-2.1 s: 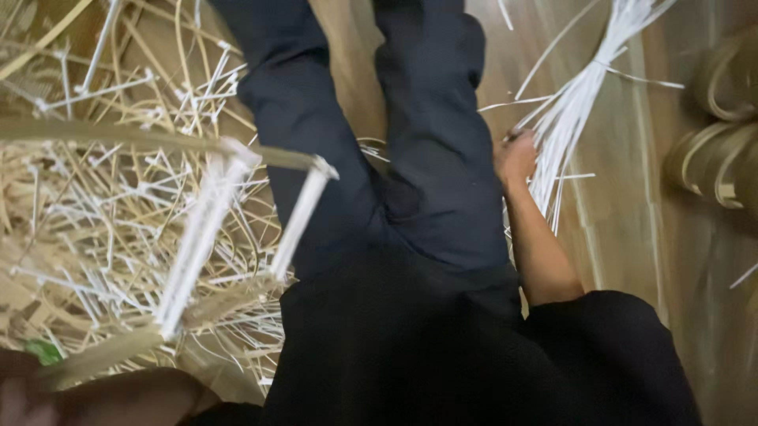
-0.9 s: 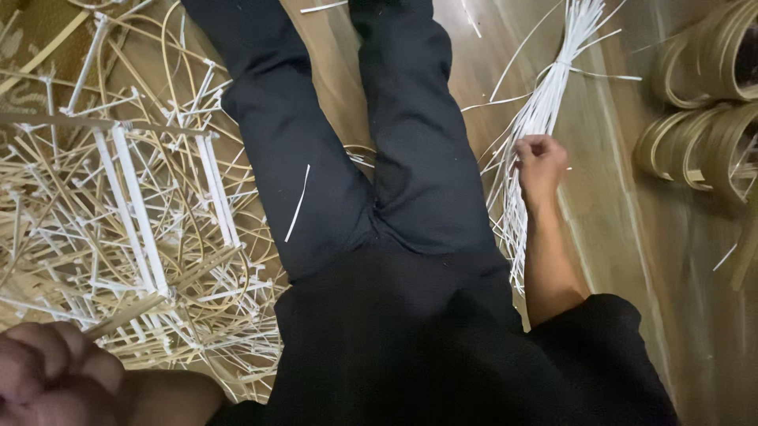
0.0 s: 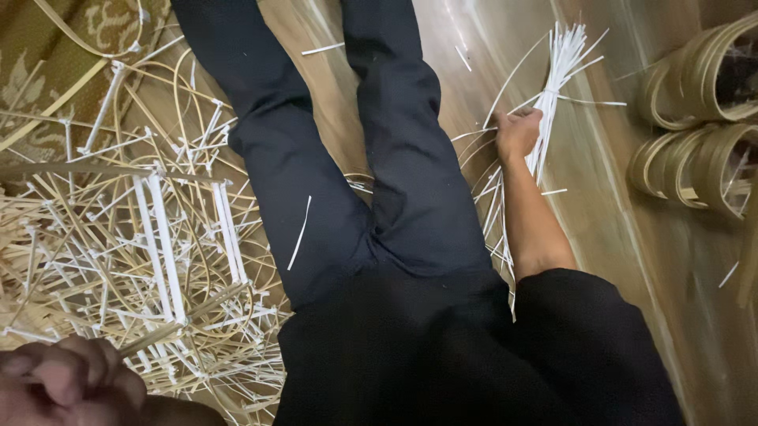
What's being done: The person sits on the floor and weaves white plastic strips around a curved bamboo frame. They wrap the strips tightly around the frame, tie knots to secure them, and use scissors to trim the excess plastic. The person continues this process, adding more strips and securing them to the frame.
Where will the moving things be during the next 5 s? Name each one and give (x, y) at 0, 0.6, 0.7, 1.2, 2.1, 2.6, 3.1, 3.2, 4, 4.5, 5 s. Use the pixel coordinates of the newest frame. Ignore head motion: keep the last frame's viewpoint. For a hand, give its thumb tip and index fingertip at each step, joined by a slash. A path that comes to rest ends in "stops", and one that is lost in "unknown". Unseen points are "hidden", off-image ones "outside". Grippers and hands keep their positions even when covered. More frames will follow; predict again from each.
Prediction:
curved bamboo frame with white bindings: (101, 248) (95, 241) (78, 232) (273, 201) (291, 208) (286, 217) (291, 211) (290, 210) (286, 214) (295, 214) (308, 215)
white plastic strip: hidden (563, 94) (659, 56) (313, 273) (356, 270) (346, 282) (339, 275) (338, 275) (308, 269) (305, 276) (300, 279)
left hand: (89, 375)/(31, 357) (35, 354)/(50, 347) (69, 346)/(87, 332) (272, 293)/(277, 272) (299, 285)/(308, 276) (264, 293)/(289, 274) (278, 274)/(289, 279) (279, 276)/(289, 280) (249, 283)/(281, 267) (265, 274)/(284, 281) (257, 279)/(291, 287)
right hand: (501, 113)/(522, 114) (559, 117)/(555, 109) (620, 106)/(614, 103) (328, 287)/(320, 291) (389, 306)/(364, 250) (369, 291)/(371, 295) (356, 290)/(357, 291) (356, 292)/(359, 290) (326, 289)/(327, 285) (323, 293)/(329, 294) (326, 284)/(316, 281)

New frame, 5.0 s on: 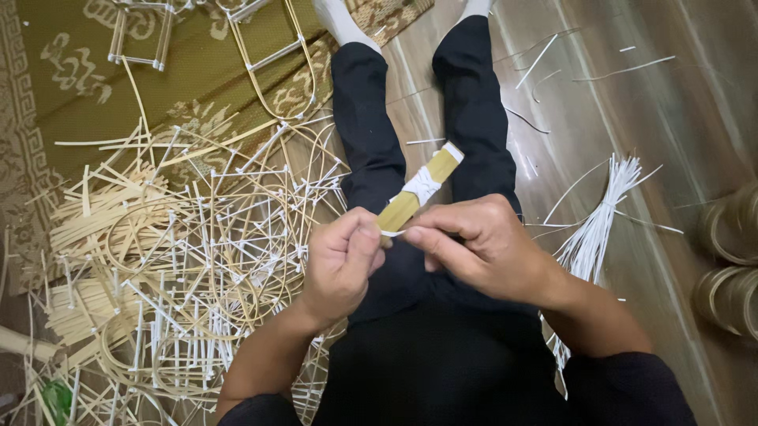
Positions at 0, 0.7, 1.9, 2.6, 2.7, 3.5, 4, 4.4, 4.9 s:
curved bamboo frame with white bindings: (415, 193) (437, 199) (408, 171) (297, 143) (324, 144) (456, 211) (370, 169) (311, 146) (396, 147)
white plastic strip: (397, 233) (379, 181) (355, 191) (404, 163) (396, 194) (385, 193) (389, 181) (362, 131) (435, 137)
left hand: (370, 225)/(383, 246) (385, 211)/(414, 216) (375, 199)/(379, 210) (235, 117)/(239, 139) (272, 131)/(279, 156) (412, 233)/(431, 240) (419, 214)/(419, 216) (389, 193)/(381, 193) (353, 168)/(359, 188)
right hand: (417, 235)/(407, 236) (373, 182)/(361, 163) (416, 226)/(433, 226) (594, 236)/(601, 213) (577, 222)/(587, 185) (377, 179)/(376, 172) (434, 220)/(427, 187) (436, 227)/(423, 223) (446, 188)/(433, 188)

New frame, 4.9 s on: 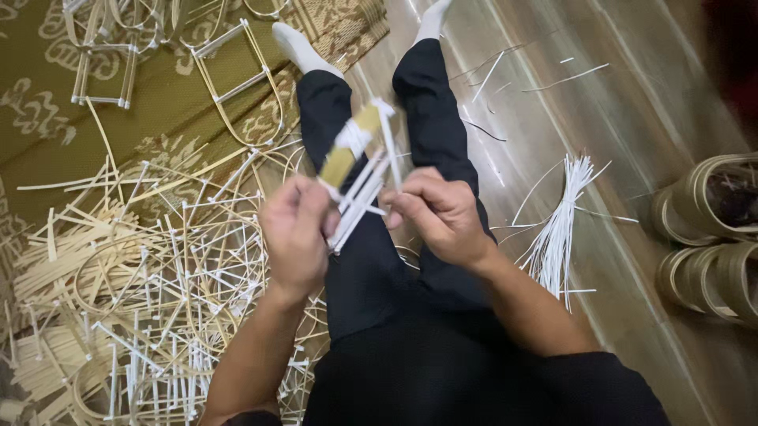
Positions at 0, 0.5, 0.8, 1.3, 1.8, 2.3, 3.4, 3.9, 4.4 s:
curved bamboo frame with white bindings: (355, 166) (372, 162) (356, 175) (419, 217) (337, 177) (353, 160) (411, 213) (395, 201) (389, 206)
white plastic strip: (391, 154) (421, 250) (423, 167) (345, 199) (351, 191) (411, 165) (341, 201) (346, 200) (349, 188)
left hand: (316, 188)/(324, 206) (349, 199)/(346, 211) (349, 219)/(345, 227) (370, 248)/(388, 251) (368, 223)/(375, 215) (334, 198)/(336, 209) (372, 244)/(379, 252) (367, 235)/(377, 239) (389, 237)/(398, 241)
right hand: (406, 200)/(394, 201) (439, 223)/(434, 195) (399, 227)/(395, 224) (345, 190)/(345, 177) (375, 233)/(369, 221) (419, 195)/(408, 200) (335, 181)/(333, 182) (402, 238)/(396, 209) (354, 205)/(339, 169)

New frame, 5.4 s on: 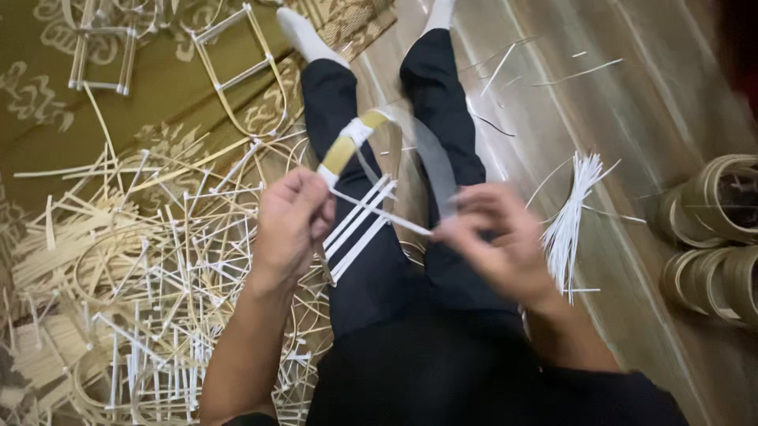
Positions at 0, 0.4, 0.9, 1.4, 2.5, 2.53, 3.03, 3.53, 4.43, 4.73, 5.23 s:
curved bamboo frame with white bindings: (361, 183) (359, 190) (375, 180) (245, 215) (333, 316) (333, 316) (329, 321) (316, 329) (310, 332) stops
white plastic strip: (420, 228) (399, 210) (467, 214) (314, 191) (358, 261) (358, 259) (290, 232) (338, 246) (363, 228) stops
left hand: (321, 181)/(325, 195) (339, 183)/(335, 191) (368, 206)/(345, 195) (131, 153)/(139, 154) (376, 213)/(373, 206) (375, 212)/(369, 211) (134, 240)/(142, 227) (190, 252)/(190, 232) (369, 236)/(369, 231) stops
right hand: (453, 226)/(462, 199) (447, 214)/(445, 185) (371, 191)/(362, 199) (482, 224)/(469, 213) (385, 214)/(377, 215) (386, 214)/(378, 215) (385, 218)/(378, 221) (376, 221)/(371, 221) (377, 221)/(369, 215) (376, 223)/(370, 216) (377, 225)/(367, 211)

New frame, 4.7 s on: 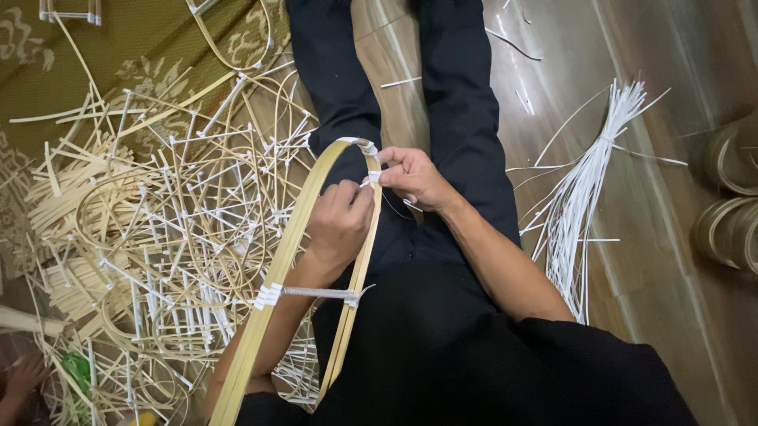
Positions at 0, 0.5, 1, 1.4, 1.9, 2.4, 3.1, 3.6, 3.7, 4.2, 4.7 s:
curved bamboo frame with white bindings: (310, 295) (313, 298) (306, 306) stops
white plastic strip: (364, 185) (364, 184) (366, 183) (366, 182) (348, 184) (359, 164) (350, 161) (336, 202) (333, 207) (352, 204) (346, 195)
left hand: (369, 190)/(367, 192) (370, 197)/(371, 189) (365, 196)/(366, 189) (367, 192)/(365, 190) (358, 188)/(350, 179) (364, 168)/(361, 160) (364, 165)/(364, 158) (283, 143)/(288, 151) (289, 152)/(297, 170) (361, 201)/(357, 194) (366, 240)/(370, 235)
right hand: (381, 176)/(374, 167) (381, 178)/(371, 161) (379, 183)/(366, 161) (377, 183)/(365, 157) stops

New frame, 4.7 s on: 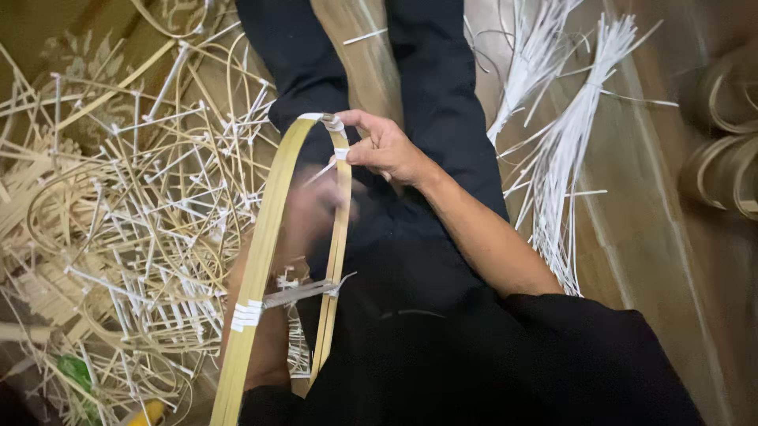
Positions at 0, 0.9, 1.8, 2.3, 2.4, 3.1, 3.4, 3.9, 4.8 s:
white plastic strip: (317, 175) (210, 176) (244, 209) (343, 162) (343, 161) (342, 162) (345, 153) (347, 157) (345, 143)
left hand: (344, 224)/(349, 217) (58, 204)/(82, 197) (62, 241)/(61, 236) (340, 176)/(340, 167) (338, 174)/(337, 170) (345, 175)/(345, 169) (345, 167)/(344, 164) (348, 168)/(345, 167) (346, 147)/(340, 148)

